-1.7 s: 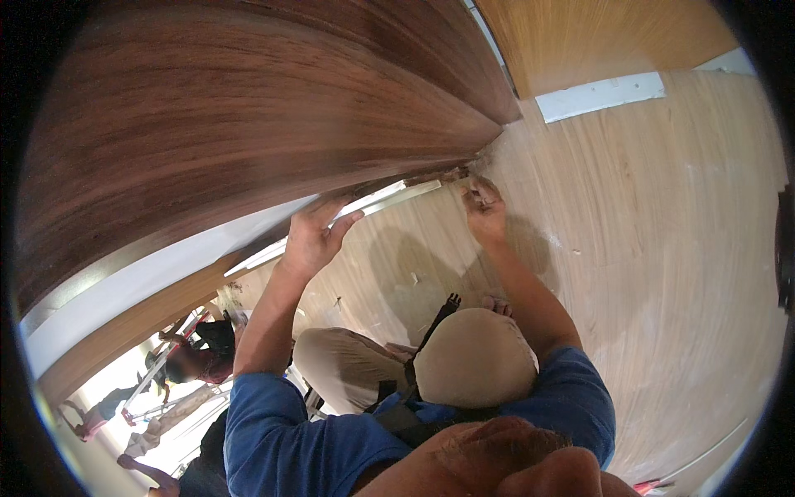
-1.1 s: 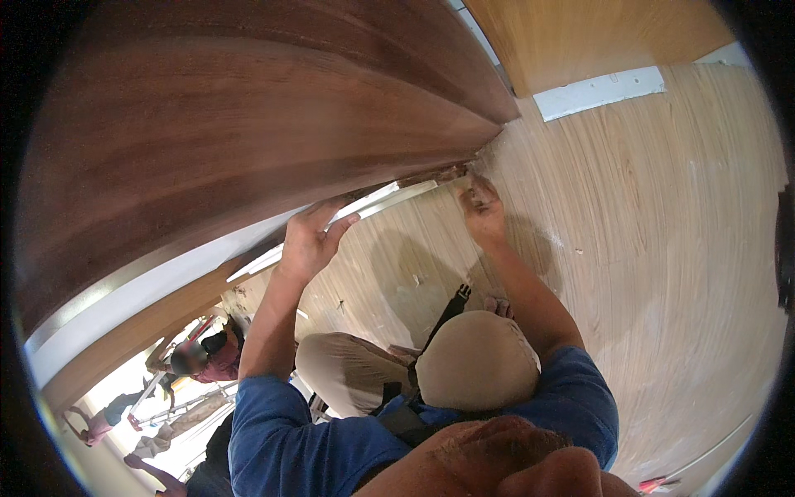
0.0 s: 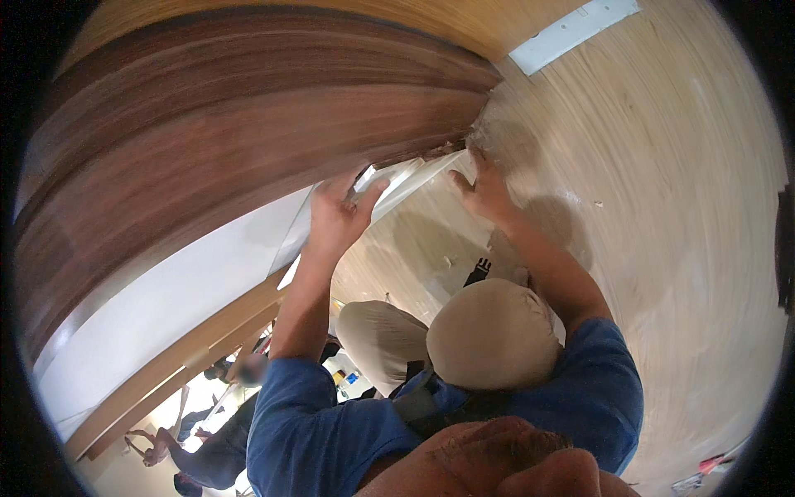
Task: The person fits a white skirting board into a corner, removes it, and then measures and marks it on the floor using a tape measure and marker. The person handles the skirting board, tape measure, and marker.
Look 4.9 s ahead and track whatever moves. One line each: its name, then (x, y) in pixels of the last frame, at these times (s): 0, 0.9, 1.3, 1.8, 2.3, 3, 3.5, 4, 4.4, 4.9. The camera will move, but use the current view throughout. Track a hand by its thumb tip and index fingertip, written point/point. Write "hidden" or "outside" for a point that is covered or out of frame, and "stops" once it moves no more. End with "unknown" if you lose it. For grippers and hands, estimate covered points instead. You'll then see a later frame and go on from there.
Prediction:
white skirting board: (376, 196) (395, 184) (329, 231) (369, 191) (366, 190) (346, 215) (339, 227) (347, 219) (351, 214) (351, 213)
thin marker pen: hidden hidden hidden (482, 152) (484, 155) (484, 143) (492, 142) stops
left hand: (384, 185)/(370, 162) (389, 170)/(381, 155) (388, 178)/(376, 158) (382, 193)/(370, 187) (376, 191)/(368, 177) (349, 217)/(321, 192) (324, 236)/(304, 226) (322, 235)/(313, 227) (321, 235)/(304, 226) (322, 235)/(305, 227)
right hand: (454, 172)/(469, 143) (463, 153)/(470, 132) (468, 154)/(474, 134) (478, 153)/(474, 141) (479, 155)/(475, 146) (480, 147)/(478, 139) (481, 141)/(485, 137) stops

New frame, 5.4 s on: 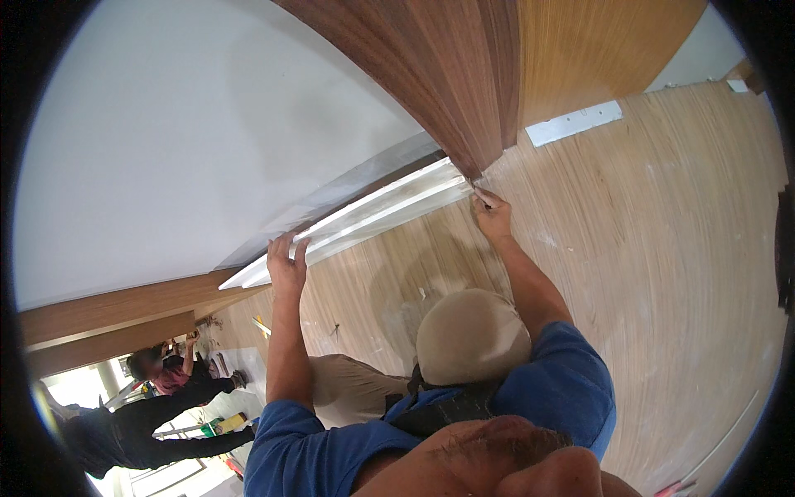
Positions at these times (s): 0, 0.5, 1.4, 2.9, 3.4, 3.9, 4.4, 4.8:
white skirting board: (349, 224) (349, 227) (348, 223) (384, 279) (385, 277) (374, 279) (366, 272) (369, 255)
thin marker pen: (481, 196) (481, 197) (480, 197) hidden hidden hidden (495, 227) (490, 226)
left hand: (304, 240)/(294, 234) (305, 242)/(295, 237) (310, 239)/(298, 232) (364, 327)/(374, 300) (362, 326)/(381, 301) (329, 322)/(351, 295) (320, 305)/(335, 286) (321, 286)/(321, 266)
right hand: (474, 198)/(475, 190) (473, 199)/(475, 192) (471, 198)/(473, 188) (511, 210)/(501, 212) (508, 209)/(494, 212) (498, 220)/(491, 211) (487, 221)/(481, 213) (480, 227)/(480, 213)

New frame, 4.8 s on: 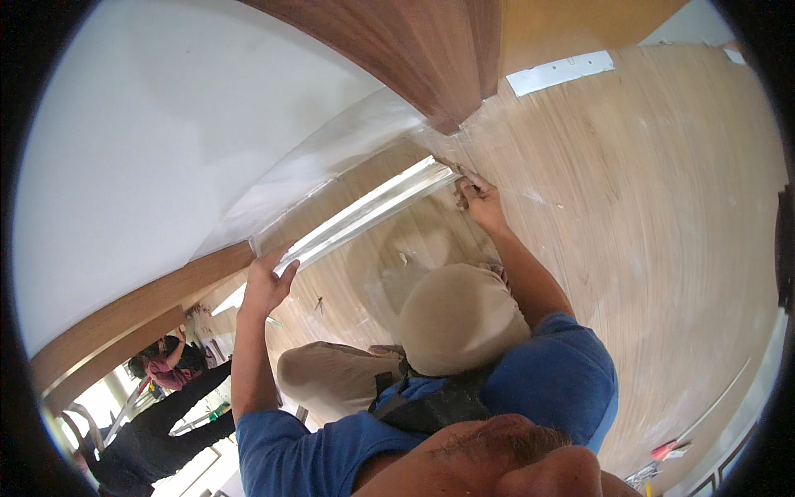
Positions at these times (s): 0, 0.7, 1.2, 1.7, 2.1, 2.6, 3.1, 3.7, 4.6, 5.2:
white skirting board: (342, 225) (334, 228) (330, 237) (332, 237) (337, 253) (341, 239) (346, 212) (334, 216) (322, 208) (324, 199)
left hand: (294, 266)/(292, 245) (310, 256)/(296, 234) (296, 268)/(280, 257) (298, 265)/(280, 269) (309, 280)/(299, 273) (312, 269)/(306, 256) (312, 250)/(308, 238) (301, 249)/(295, 235) (285, 233)/(273, 225) (297, 215)/(285, 206)
right hand: (460, 183)/(459, 168) (458, 194)/(463, 169) (457, 181)/(469, 164) (456, 182)/(470, 163) (460, 184)/(468, 165) (482, 174)/(487, 152) (493, 166)/(495, 150) (475, 166)/(478, 147) (450, 164)/(463, 155) (462, 155)/(477, 141)

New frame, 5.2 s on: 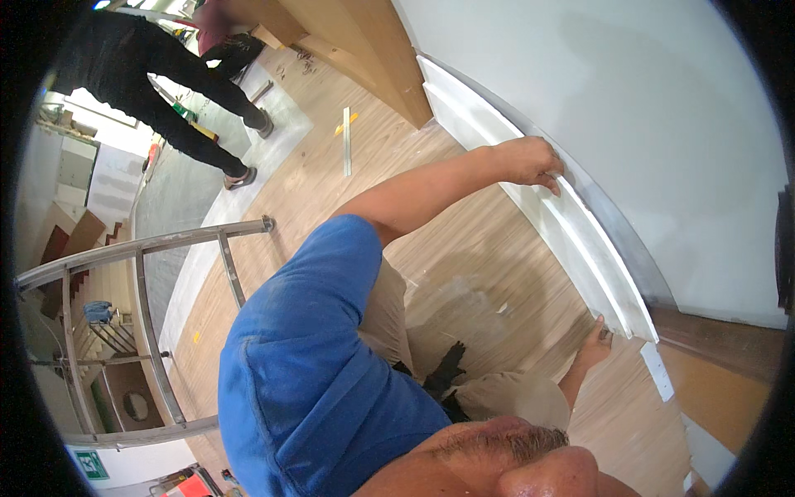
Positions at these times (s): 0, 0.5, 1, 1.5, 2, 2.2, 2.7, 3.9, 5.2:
white skirting board: (547, 205) (539, 194) (526, 177) (522, 174) (531, 190) (542, 198) (543, 196) (539, 190) (561, 216)
thin marker pen: hidden hidden hidden hidden hidden hidden (632, 345) hidden (609, 325)
left hand: (557, 194)/(554, 176) (553, 175)/(560, 161) (513, 138)/(516, 124) (504, 124)/(501, 107) (527, 146)/(532, 121) (539, 164)/(546, 138) (541, 155)/(543, 132) (541, 163)/(534, 142) (516, 160)/(514, 134)
right hand: (604, 316)/(610, 320) (603, 317)/(617, 321) (587, 358)/(607, 358) (571, 374)/(591, 370) (553, 383)/(571, 379) (545, 383)/(563, 380) (626, 325)/(640, 319) (641, 300)/(654, 298) (610, 316)/(616, 314)

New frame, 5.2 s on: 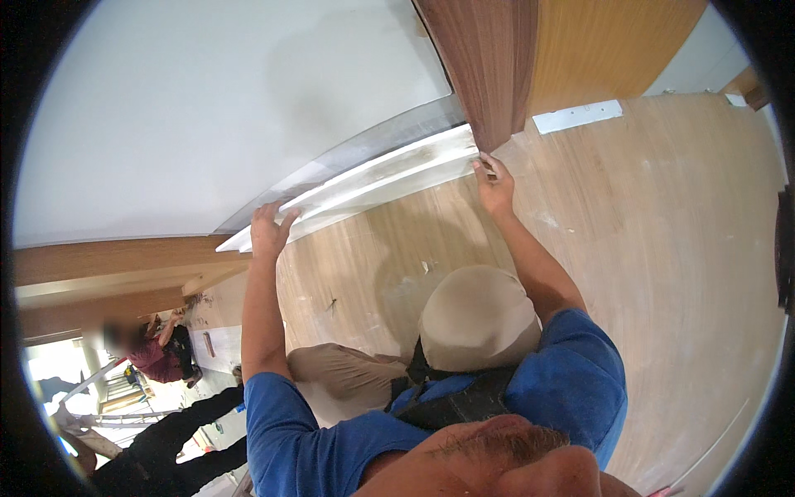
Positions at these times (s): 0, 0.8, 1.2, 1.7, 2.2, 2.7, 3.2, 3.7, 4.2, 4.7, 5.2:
thin marker pen: (487, 165) (482, 172) (479, 171) (479, 167) (497, 169) (490, 172) (477, 192) (478, 192) (480, 189) (481, 182) (472, 174)
left hand: (296, 212)/(280, 203) (325, 196)/(310, 185) (326, 191)/(312, 185) (324, 192)/(310, 187) (324, 192)/(309, 187) (320, 194)/(306, 190) (307, 206)/(294, 204) (309, 207)/(297, 204) (309, 206)/(298, 207) (318, 204)/(303, 205) (328, 188)/(313, 190)
right hand: (475, 163)/(480, 154) (467, 169)/(477, 157) (464, 169)/(478, 155) (462, 166)/(476, 150) (481, 173)/(492, 152) (478, 178)/(488, 161) (465, 190)/(472, 180) (466, 189)/(476, 175) (467, 189)/(477, 171) (467, 185)/(477, 169) (455, 175)/(471, 160)

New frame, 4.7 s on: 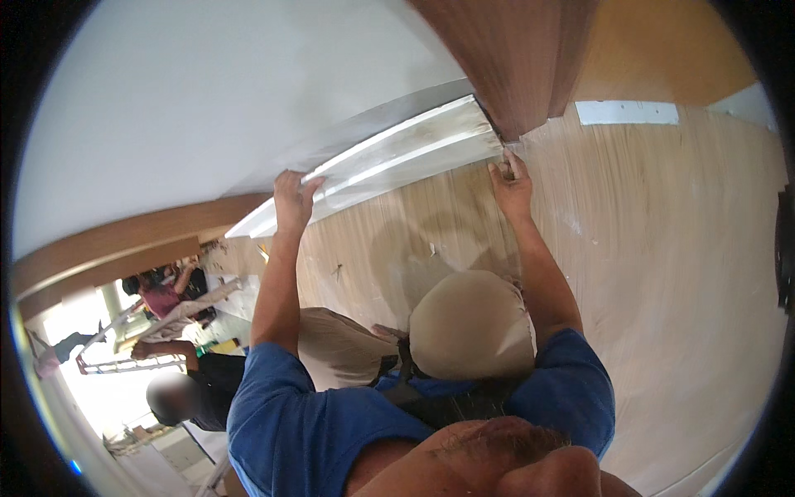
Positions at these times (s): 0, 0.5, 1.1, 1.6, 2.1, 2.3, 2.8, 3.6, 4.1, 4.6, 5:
white skirting board: (366, 170) (352, 165) (350, 172) (357, 173) (353, 168) (363, 161) (361, 156) (366, 167) (369, 169) (374, 164) (368, 159)
thin marker pen: (507, 165) (498, 154) (515, 176) (522, 179) (510, 182) (510, 182) (502, 182) (513, 181) (511, 169) (512, 168) (507, 164)
left hand: (321, 178)/(305, 179) (332, 163)/(316, 163) (344, 157)/(320, 160) (342, 161)/(320, 164) (340, 161)/(315, 169) (339, 160)/(317, 167) (335, 161)/(311, 169) (349, 170)/(313, 179) (348, 174)/(311, 183) (348, 170)/(312, 177) (343, 168)/(306, 174)
right hand: (490, 167)/(505, 150) (478, 154)/(499, 138) (494, 178)/(513, 161) (502, 178)/(519, 163) (490, 181)/(507, 167) (492, 179)/(510, 165) (483, 181)/(502, 168) (494, 174)/(514, 165) (493, 159)/(510, 155) (496, 158)/(510, 154) (487, 155)/(504, 148)

